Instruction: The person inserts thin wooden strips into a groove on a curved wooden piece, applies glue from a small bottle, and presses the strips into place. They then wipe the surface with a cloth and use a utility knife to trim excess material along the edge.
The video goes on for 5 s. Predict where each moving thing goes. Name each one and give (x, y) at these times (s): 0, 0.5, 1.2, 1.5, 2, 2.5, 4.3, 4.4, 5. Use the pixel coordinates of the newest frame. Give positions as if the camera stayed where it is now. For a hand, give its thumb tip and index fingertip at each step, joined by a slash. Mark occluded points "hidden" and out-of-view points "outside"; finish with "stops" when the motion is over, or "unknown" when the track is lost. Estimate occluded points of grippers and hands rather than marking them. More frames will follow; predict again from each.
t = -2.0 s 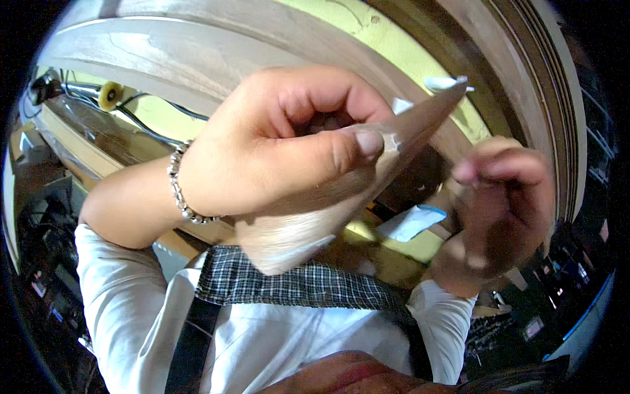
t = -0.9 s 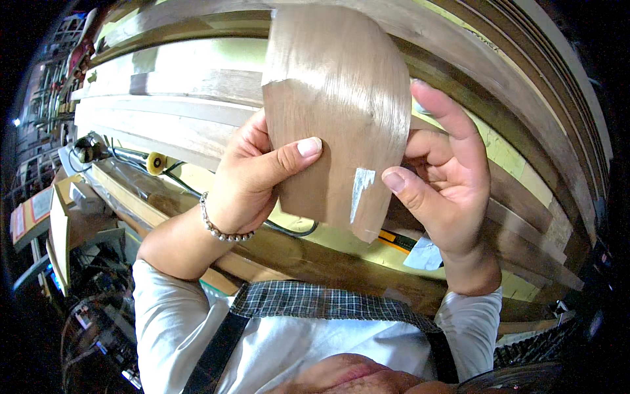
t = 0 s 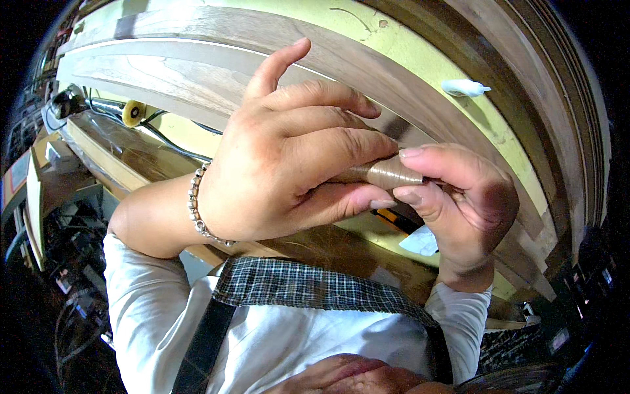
wood veneer sheet with white backing: (379, 172) (392, 166) (392, 159) (393, 162) (391, 162) (385, 163) (384, 199) (386, 199) (402, 200)
narrow veneer strip: hidden hidden hidden hidden hidden hidden (388, 183) (389, 183) (384, 168)
left hand: (368, 200)/(371, 146) (370, 199)/(379, 131) (361, 207)/(369, 180) (363, 219)/(368, 196) (361, 210)/(370, 190) (356, 195)/(360, 183) (354, 191)/(349, 180) (353, 186)/(345, 178) (345, 161)/(332, 158)
right hand: (392, 196)/(407, 159) (399, 188)/(423, 157) (391, 215)/(393, 197) (393, 225)/(393, 205) (392, 227)/(394, 206) (391, 225)/(392, 200) (409, 212)/(414, 200) (411, 209)/(416, 199) (435, 212)/(432, 194)

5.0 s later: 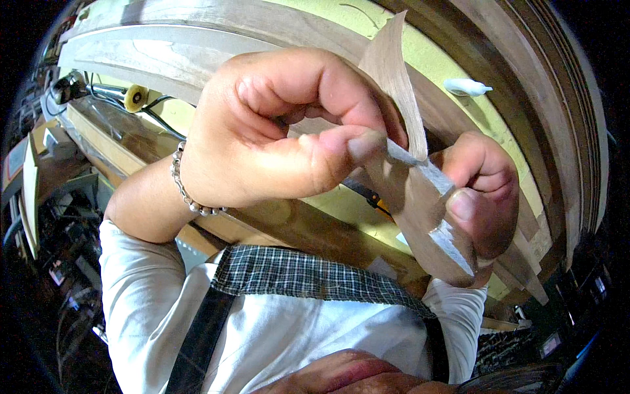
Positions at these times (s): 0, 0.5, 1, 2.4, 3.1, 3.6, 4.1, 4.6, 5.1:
wood veneer sheet with white backing: (411, 187) (426, 180) (449, 169) (358, 210) stops
narrow veneer strip: (400, 153) (397, 108) (376, 39) (497, 213) (518, 170) (508, 166) (481, 181) (480, 200) (480, 204)
left hand: (364, 143)/(349, 141) (340, 75)/(327, 86) outside/(269, 19) (540, 175)/(539, 140) (499, 195)/(512, 140) (503, 180)/(504, 148) (486, 164)/(481, 149) (508, 171)/(497, 175) (517, 186)/(502, 180)
right hand: (441, 202)/(438, 185) (482, 192)/(463, 175) (522, 193)/(503, 178) (509, 200)/(545, 162) (551, 166)/(571, 140) (546, 168)/(553, 146) (494, 173)/(502, 162) (493, 190)/(512, 192) (492, 193)/(518, 190)

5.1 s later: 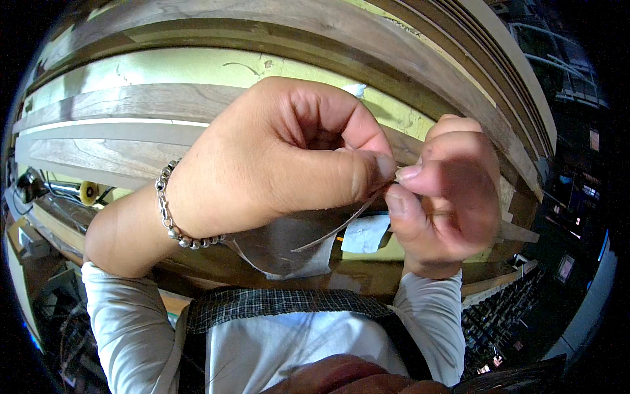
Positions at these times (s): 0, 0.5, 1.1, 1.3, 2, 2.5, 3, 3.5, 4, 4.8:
narrow veneer strip: (360, 211) (362, 217) (392, 203) (388, 207) (379, 206) (365, 198) (354, 215) (388, 182) (323, 164) (325, 192)
thin peeled-off veneer layer: hidden hidden (328, 229) (342, 201) (361, 156) (342, 115) (299, 50) hidden hidden hidden
left hand: (388, 179)/(376, 179) (384, 175)/(377, 179) (384, 154)/(373, 171) (382, 135)/(369, 161) (343, 38)/(351, 89) (298, 19)/(319, 55) outside/(252, 4) (279, 240)/(275, 214) (293, 190)/(298, 200) (268, 184)/(292, 198)
right hand: (378, 192)/(404, 177) (378, 199)/(403, 199) (377, 226)/(390, 235) (381, 226)/(392, 240) (377, 245)/(390, 269) (369, 262)/(385, 276) (360, 281)/(377, 293) (452, 166)/(464, 154) (362, 156)/(373, 119) (334, 197)/(350, 192)

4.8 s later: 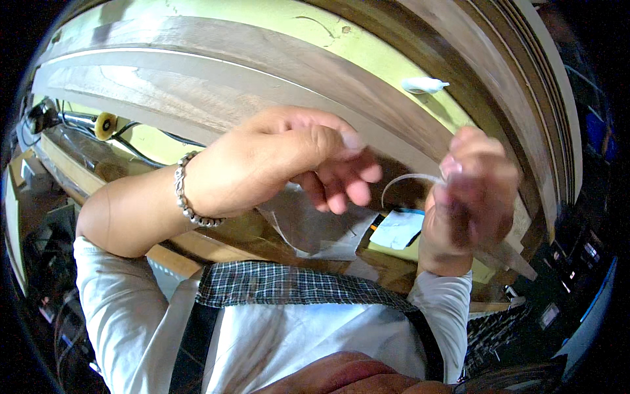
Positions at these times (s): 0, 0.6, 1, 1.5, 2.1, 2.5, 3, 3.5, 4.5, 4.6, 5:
narrow veneer strip: (408, 177) (399, 205) (383, 174) (389, 188) (381, 193) (374, 176) (342, 226) (373, 220) (328, 238) (326, 238) (327, 218)
left hand: (352, 152)/(366, 173) (349, 212)/(366, 199) (345, 198)/(355, 182) (355, 210)/(366, 191) (351, 204)/(357, 188) (356, 210)/(359, 173) (349, 178)/(345, 170) (346, 191)/(342, 188) (361, 231)/(357, 200) (360, 236)/(357, 206) (327, 250)/(334, 232)
right hand: (418, 185)/(434, 184) (397, 231)/(415, 247) (390, 183)/(398, 180) (396, 170)/(398, 174) (383, 172)/(384, 171) (382, 179)/(386, 167) (356, 186)/(359, 177) (364, 185)/(369, 168) (370, 212)/(382, 205) (366, 214)/(380, 209) (382, 235)/(390, 226)

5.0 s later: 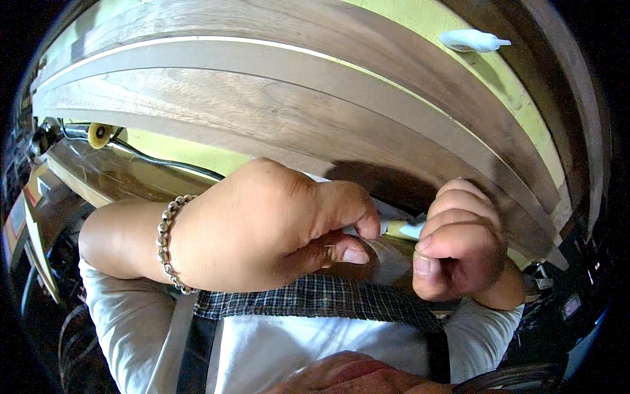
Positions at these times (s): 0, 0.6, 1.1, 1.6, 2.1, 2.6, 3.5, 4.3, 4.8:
narrow veneer strip: (339, 228) (347, 193) stops
tiny veneer sliver: hidden (271, 251) (190, 143) (157, 148) hidden hidden (213, 19) (201, 17) (230, 37)
long walnut-veneered plank: (335, 28) (335, 28) (335, 28) (335, 28) (335, 28) (335, 28) (341, 1) (341, 31) (336, 30)
left hand: (338, 266)/(348, 241) (250, 242)/(247, 229) (166, 140)/(162, 132) (141, 149)/(133, 132) (157, 157)/(151, 143) (226, 17)/(221, 11) (194, 13)/(195, 9) (193, 11)/(185, 11) (207, 40)/(204, 33)
right hand: (407, 258)/(419, 247) (419, 219)/(424, 162) (437, 200)/(437, 154) (451, 204)/(445, 158) (430, 203)/(434, 169) (476, 128)/(469, 80) (497, 121)/(498, 66) (499, 163)/(491, 115) (490, 160)/(489, 111)

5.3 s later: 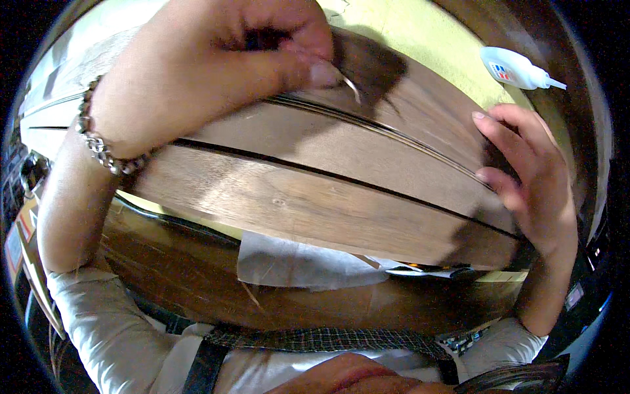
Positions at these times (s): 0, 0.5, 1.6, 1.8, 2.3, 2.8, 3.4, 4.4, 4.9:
tiny veneer sliver: (352, 89) (397, 100) (349, 10) outside outside (378, 222) (456, 164) (436, 160) hidden
long walnut-veneered plank: (394, 91) (398, 69) (377, 80) (384, 50) (339, 138) (372, 165) (434, 144) (432, 138) (388, 123)
left hand: (310, 76)/(294, 70) (350, 99)/(330, 81) (324, 9)/outside outside (323, 9)/(271, 1) (331, 221)/(278, 181) (367, 181)/(318, 131) (362, 176)/(348, 107) (288, 144)/(199, 91)
right hand: (494, 167)/(481, 119) (422, 120)/(419, 116) (504, 122)/(510, 112) (508, 142)/(516, 95) (501, 238)/(489, 174) (487, 239)/(469, 185) (485, 217)/(464, 191) (497, 214)/(447, 179) (490, 222)/(440, 190)

